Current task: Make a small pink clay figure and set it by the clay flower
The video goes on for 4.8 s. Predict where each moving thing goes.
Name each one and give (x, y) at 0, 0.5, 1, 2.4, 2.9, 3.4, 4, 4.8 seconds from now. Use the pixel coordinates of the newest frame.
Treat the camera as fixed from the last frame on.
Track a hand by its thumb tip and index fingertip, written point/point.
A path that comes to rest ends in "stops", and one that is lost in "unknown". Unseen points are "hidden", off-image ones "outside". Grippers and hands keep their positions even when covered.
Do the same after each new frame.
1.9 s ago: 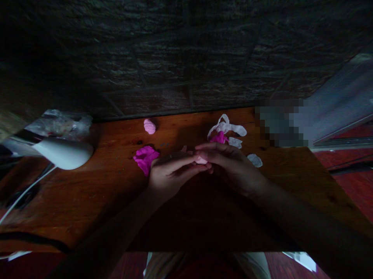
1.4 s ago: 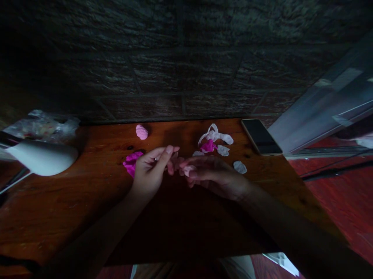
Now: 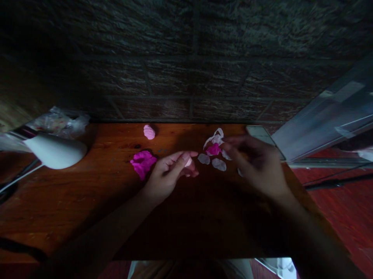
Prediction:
light pink clay ball: (188, 162) (193, 164) (197, 162) (196, 165) (197, 171) (203, 166) (198, 166) (173, 147)
left hand: (193, 155)/(198, 159) (201, 166)/(203, 156) (196, 163)/(199, 152) (198, 163)/(198, 163) (201, 169)/(199, 167) (166, 131)/(169, 148) (204, 176)/(203, 160) (183, 147)/(179, 140)
right hand: (223, 149)/(220, 145) (195, 173)/(194, 163) (196, 170)/(193, 157) (194, 175)/(191, 159) (192, 178)/(188, 166) (198, 169)/(197, 170) (199, 157)/(186, 172) (205, 153)/(197, 163)

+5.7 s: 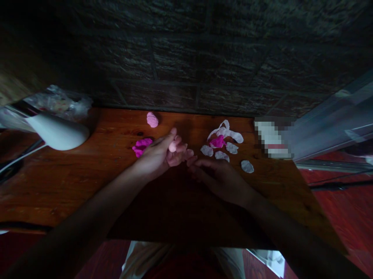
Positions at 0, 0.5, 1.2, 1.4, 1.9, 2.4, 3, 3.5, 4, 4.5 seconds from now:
light pink clay ball: (173, 146) (171, 143) (174, 141) (176, 144) (172, 141) (166, 138) (171, 139) (156, 124) (183, 151) (191, 153)
left hand: (184, 123)/(178, 146) (184, 130)/(178, 146) (180, 122)/(179, 146) (189, 133)/(179, 149) (181, 122)/(178, 150) (183, 126)/(176, 140) (180, 130)/(180, 129) (160, 116)/(163, 113) (198, 153)/(192, 158) (194, 180)/(180, 177)
right hand: (191, 168)/(189, 177) (195, 162)/(191, 167) (197, 161)/(191, 168) (197, 161)/(191, 167) (198, 158)/(192, 162) (186, 162)/(187, 159) (195, 154)/(193, 151) (190, 174)/(191, 164) (203, 146)/(202, 159) (216, 136)/(231, 169)

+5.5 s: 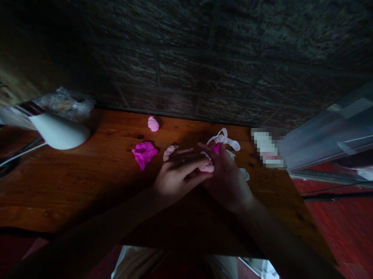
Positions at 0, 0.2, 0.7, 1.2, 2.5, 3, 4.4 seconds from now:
light pink clay ball: (207, 166) (204, 167) (209, 186) (216, 164) (227, 165) hidden (174, 155)
light pink clay strip: (170, 152) (170, 152) (178, 156) (187, 162) (175, 147) hidden hidden
left hand: (208, 169)/(211, 162) (206, 170)/(210, 166) (174, 154)/(176, 153) (193, 166)/(196, 160) (177, 149)/(182, 142) (186, 152)/(190, 145) (180, 141)/(185, 138)
right hand: (219, 138)/(191, 146) (207, 143)/(191, 164) (195, 156)/(194, 177) (195, 161)/(196, 155) (218, 149)/(216, 145) (216, 139)/(225, 173) (212, 143)/(192, 149)

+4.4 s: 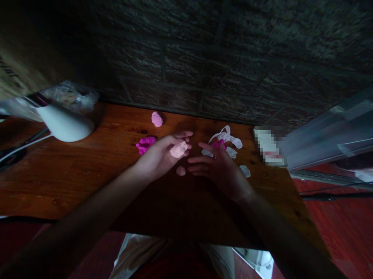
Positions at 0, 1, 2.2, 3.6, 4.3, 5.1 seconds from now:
light pink clay ball: (179, 150) hidden (201, 159) (169, 146) (188, 155) (206, 161)
left hand: (185, 135)/(190, 133) (170, 109)/(178, 139) (203, 157)/(210, 154) (178, 116)/(171, 141) (187, 126)/(195, 155) (187, 138)/(188, 159)
right hand: (216, 139)/(196, 144) (186, 180)/(193, 195) (196, 169)/(196, 149) (179, 190)/(181, 193) (183, 180)/(182, 155) (217, 139)/(216, 162)

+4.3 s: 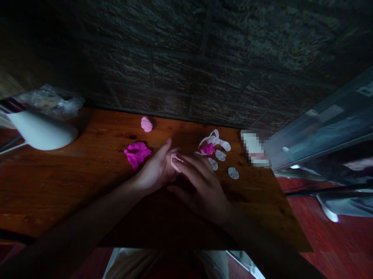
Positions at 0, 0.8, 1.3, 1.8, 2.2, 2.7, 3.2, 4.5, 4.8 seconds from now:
light pink clay ball: (176, 161) (194, 166) (204, 170) (201, 167) (199, 166) (197, 164) (190, 165) (226, 171) (215, 175)
left hand: (174, 133)/(183, 160) (174, 144)/(177, 165) (179, 154)/(179, 169) (184, 176)/(181, 174) (180, 185)/(179, 181) (185, 176)/(191, 151) (194, 173)/(196, 158) (222, 123)/(205, 134) (178, 144)/(174, 153)
right hand: (171, 186)/(170, 162) (204, 144)/(204, 166) (196, 156)/(192, 151) (206, 142)/(197, 170) (212, 143)/(212, 176) (196, 153)/(188, 154) (190, 161)/(183, 160) (251, 134)/(224, 167) (223, 135)/(220, 172)

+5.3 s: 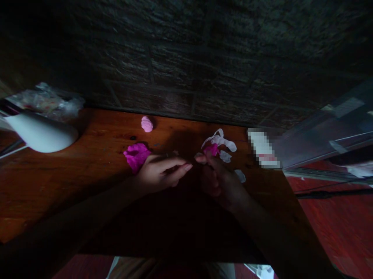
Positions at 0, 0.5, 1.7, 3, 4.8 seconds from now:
light pink clay ball: (207, 181) (194, 180) (186, 168) (188, 167) (182, 166)
left hand: (188, 166)/(189, 170) (210, 194)/(210, 165) (198, 182)/(199, 150) (194, 179)/(205, 160) (183, 139)/(201, 157)
right hand: (205, 149)/(195, 162) (215, 143)/(188, 167) (191, 171)/(182, 165) (191, 168)/(178, 170) (182, 174)/(180, 159)

